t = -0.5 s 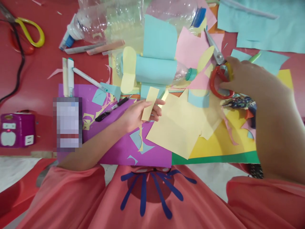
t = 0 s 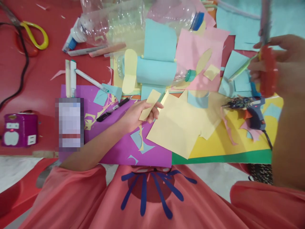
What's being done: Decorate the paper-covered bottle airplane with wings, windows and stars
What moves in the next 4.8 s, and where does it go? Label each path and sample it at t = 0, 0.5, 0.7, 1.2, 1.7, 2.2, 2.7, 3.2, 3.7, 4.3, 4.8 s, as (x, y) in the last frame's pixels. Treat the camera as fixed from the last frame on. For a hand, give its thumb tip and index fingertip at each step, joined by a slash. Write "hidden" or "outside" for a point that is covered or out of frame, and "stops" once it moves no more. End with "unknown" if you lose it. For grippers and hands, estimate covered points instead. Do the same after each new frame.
yellow paper strip: (150, 105) (150, 105) (150, 108) (153, 111) (153, 111) (152, 111) (152, 111) (151, 111) (155, 116) (154, 120) (154, 120)
scissors with red and yellow handles: (265, 45) (197, 126) (191, 126) (188, 124) (187, 124) (187, 124) (186, 124) (187, 123) (233, 61) (215, 62) (216, 61)
left hand: (153, 106)/(160, 109) (156, 101)/(161, 111) (157, 105)/(165, 113) (160, 107)/(167, 114) (159, 107)/(167, 114) (160, 107)/(168, 114) (159, 107)/(167, 115) (159, 106)/(168, 114) (163, 112)/(164, 120) (136, 86)/(122, 79) (136, 80)/(124, 50)
right hand: (238, 54)/(247, 46) (211, 146)/(193, 137) (202, 143)/(189, 136) (197, 139)/(186, 136) (196, 138)/(184, 136) (195, 139)/(187, 136) (193, 138)/(185, 136) (190, 137)/(184, 134) (225, 77)/(233, 63) (228, 76)/(223, 66) unknown

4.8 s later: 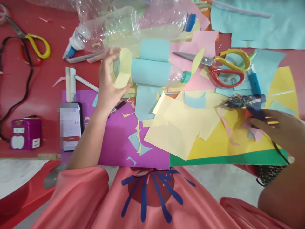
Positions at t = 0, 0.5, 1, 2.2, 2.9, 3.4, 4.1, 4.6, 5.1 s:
paper-covered bottle airplane: (150, 72) (138, 51) (158, 72) (153, 74) (153, 74) (153, 74) (153, 74) (165, 73) (166, 79)
blue hot glue gun: (248, 102) (269, 101) outside (235, 84) (208, 99) (220, 86) (231, 80) (225, 89) (199, 96)
thin pink paper scrap: (226, 126) (226, 126) (233, 94) (187, 86) (168, 102) (156, 112) hidden hidden hidden
left hand: (132, 83)/(118, 55) (121, 79)/(105, 53) (136, 94)/(125, 65) (120, 89)/(96, 54) (162, 119)/(175, 99) (153, 116)/(164, 118) (121, 102)/(104, 56) (140, 98)/(130, 76) (142, 105)/(134, 82)

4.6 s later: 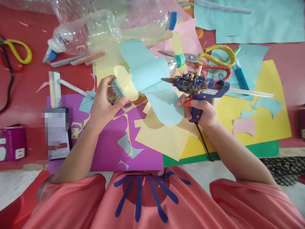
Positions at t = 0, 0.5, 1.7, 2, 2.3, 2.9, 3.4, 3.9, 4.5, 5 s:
paper-covered bottle airplane: (149, 73) (151, 79) (152, 79) (152, 78) (152, 78) (151, 79) (152, 78) (150, 76) stops
blue hot glue gun: (200, 86) (183, 97) (180, 100) (180, 98) (182, 98) (194, 90) (190, 96) (202, 91) (179, 103) (183, 99)
left hand: (127, 100)/(117, 78) (131, 107)/(122, 84) (132, 107)/(122, 85) (132, 106)/(122, 85) (131, 105)/(122, 85) (131, 105)/(121, 86) (133, 107)/(123, 87) (136, 111)/(122, 86) stops
right hand: (186, 103)/(184, 104) (170, 109)/(173, 108) (168, 111)/(174, 113) (170, 110)/(175, 114) (170, 109)/(176, 113) (180, 102)/(183, 107) (177, 107)/(180, 108) (184, 103)/(185, 106) (171, 112)/(174, 114) (172, 110)/(177, 113)

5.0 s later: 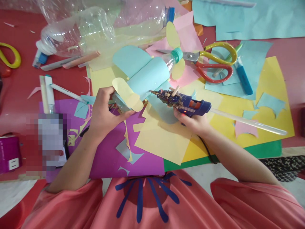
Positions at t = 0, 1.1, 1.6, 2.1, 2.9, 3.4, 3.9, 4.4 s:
blue hot glue gun: (183, 102) (194, 93) (199, 87) (197, 90) (178, 107) (184, 101) (195, 92) (182, 102)
right hand: (172, 113)/(178, 116) (181, 105)/(185, 110) (184, 101)/(188, 105) (183, 103)/(186, 107) (170, 117)/(174, 118) (175, 112)/(178, 116) (182, 106)/(186, 110) (175, 115)/(179, 119)

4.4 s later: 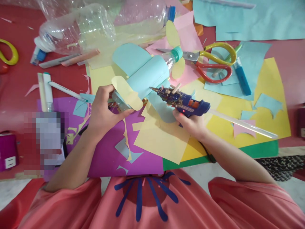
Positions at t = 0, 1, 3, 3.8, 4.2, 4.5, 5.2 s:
yellow paper strip: (139, 126) (139, 126) (139, 126) (151, 130) (187, 70) (159, 57) (146, 78)
paper-covered bottle airplane: (148, 75) (148, 75) (135, 71) (142, 77) (146, 80) stops
blue hot glue gun: (182, 101) (189, 96) (233, 101) (228, 102) stops
left hand: (134, 114)/(119, 88) (135, 115)/(118, 90) (109, 95)/(92, 70) unknown
right hand: (174, 114)/(179, 119) (178, 109)/(181, 112) (233, 109)/(240, 116) (166, 130)/(169, 134) (195, 84)/(199, 91) (174, 71)/(175, 65) (162, 71)/(159, 73)

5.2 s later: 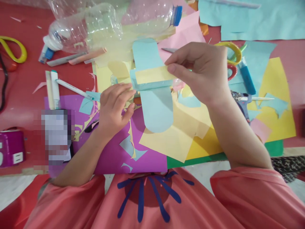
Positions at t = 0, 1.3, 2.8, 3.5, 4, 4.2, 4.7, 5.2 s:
yellow paper strip: (154, 74) (154, 81) stops
left hand: (132, 106)/(137, 93) (139, 115)/(141, 86) (143, 114)/(144, 88) (144, 112)/(145, 86) (144, 112)/(145, 86) (146, 113)/(146, 88) (145, 111)/(145, 87) (143, 111)/(144, 86)
right hand: (169, 69)/(166, 70) (173, 75)/(173, 78) (154, 85)/(154, 58) (153, 82)/(160, 55) (163, 83)/(159, 55) (157, 82)/(160, 58) (160, 83)/(160, 57) (157, 81)/(159, 58)

